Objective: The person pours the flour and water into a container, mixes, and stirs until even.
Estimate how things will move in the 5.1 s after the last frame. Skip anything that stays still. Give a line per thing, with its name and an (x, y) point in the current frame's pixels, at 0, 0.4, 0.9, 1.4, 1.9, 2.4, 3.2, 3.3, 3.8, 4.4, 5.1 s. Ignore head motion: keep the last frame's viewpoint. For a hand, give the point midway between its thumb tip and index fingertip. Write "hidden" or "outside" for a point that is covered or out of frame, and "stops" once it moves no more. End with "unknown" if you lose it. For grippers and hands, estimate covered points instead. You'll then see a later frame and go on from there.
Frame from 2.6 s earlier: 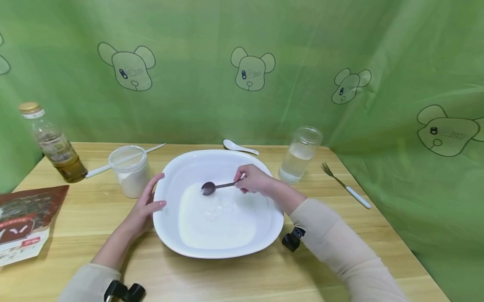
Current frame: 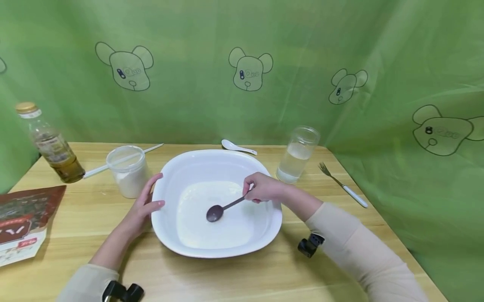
dark brown long-handled spoon: (230, 205) (226, 198) (232, 195) (233, 208) (234, 181) (208, 204) (241, 185) (235, 181) (218, 194) (240, 183) (212, 213)
right hand: (257, 196) (254, 192) (258, 190) (261, 197) (259, 178) (238, 197) (264, 180) (258, 177) (245, 192) (263, 181) (243, 204)

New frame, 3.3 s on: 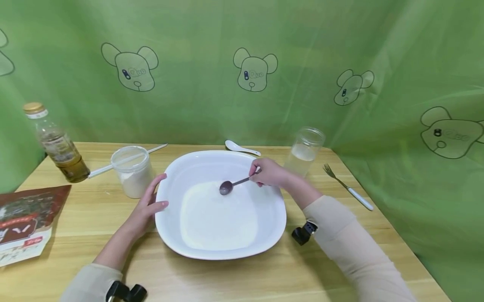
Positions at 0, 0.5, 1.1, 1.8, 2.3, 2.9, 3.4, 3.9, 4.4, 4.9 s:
dark brown long-handled spoon: (239, 182) (222, 196) (244, 184) (215, 214) (256, 197) (218, 190) (235, 213) (230, 188) (214, 210) (240, 195)
right hand: (262, 179) (249, 193) (267, 183) (246, 206) (280, 192) (244, 189) (262, 203) (256, 187) (244, 204) (265, 191)

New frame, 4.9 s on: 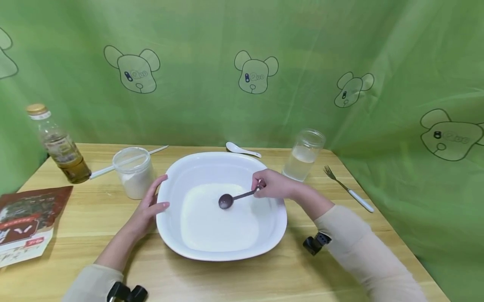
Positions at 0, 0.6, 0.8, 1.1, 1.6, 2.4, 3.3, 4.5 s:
dark brown long-handled spoon: (240, 196) (223, 203) (233, 206) (233, 197) (217, 223) (228, 189) (240, 204) (239, 194)
right hand: (265, 193) (249, 199) (259, 201) (258, 193) (247, 213) (252, 188) (265, 197) (264, 190)

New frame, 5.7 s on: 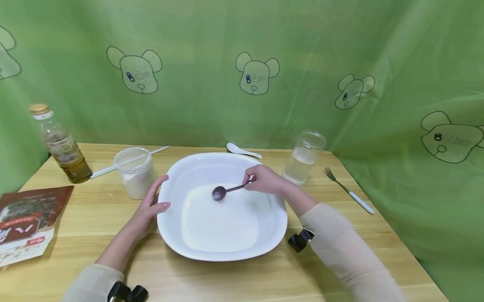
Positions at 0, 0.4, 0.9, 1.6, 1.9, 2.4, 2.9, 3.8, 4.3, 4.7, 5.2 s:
dark brown long-handled spoon: (233, 189) (207, 209) (252, 216) (218, 186) (209, 206) (265, 212) (240, 182) (256, 207) (233, 183) (215, 202) (252, 195)
right hand: (257, 188) (236, 205) (277, 206) (242, 187) (238, 203) (288, 202) (262, 181) (280, 200) (256, 184) (243, 200) (274, 193)

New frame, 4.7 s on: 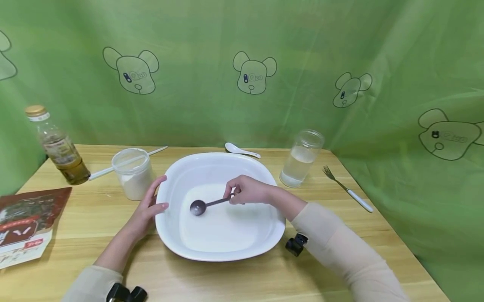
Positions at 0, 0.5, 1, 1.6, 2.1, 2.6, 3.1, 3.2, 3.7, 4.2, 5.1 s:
dark brown long-handled spoon: (213, 202) (250, 195) (216, 191) (252, 210) (234, 187) (228, 215) (244, 192) (237, 188) (215, 221) (262, 199) (212, 220)
right hand: (241, 200) (272, 192) (240, 192) (276, 201) (257, 187) (257, 209) (268, 190) (260, 188) (245, 214) (285, 195) (243, 213)

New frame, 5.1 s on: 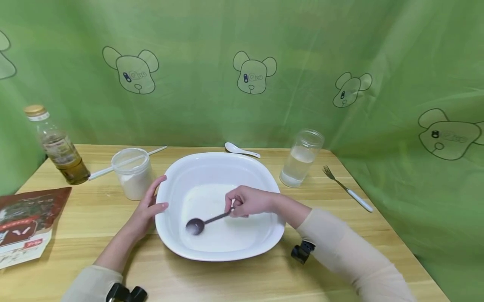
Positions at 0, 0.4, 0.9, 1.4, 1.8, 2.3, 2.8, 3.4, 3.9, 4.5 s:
dark brown long-handled spoon: (212, 220) (253, 220) (237, 190) (213, 224) (255, 222) (243, 188) (208, 206) (260, 210) (232, 184) (218, 225)
right hand: (242, 213) (280, 210) (261, 189) (244, 217) (282, 210) (267, 186) (236, 205) (286, 200) (256, 184) (247, 215)

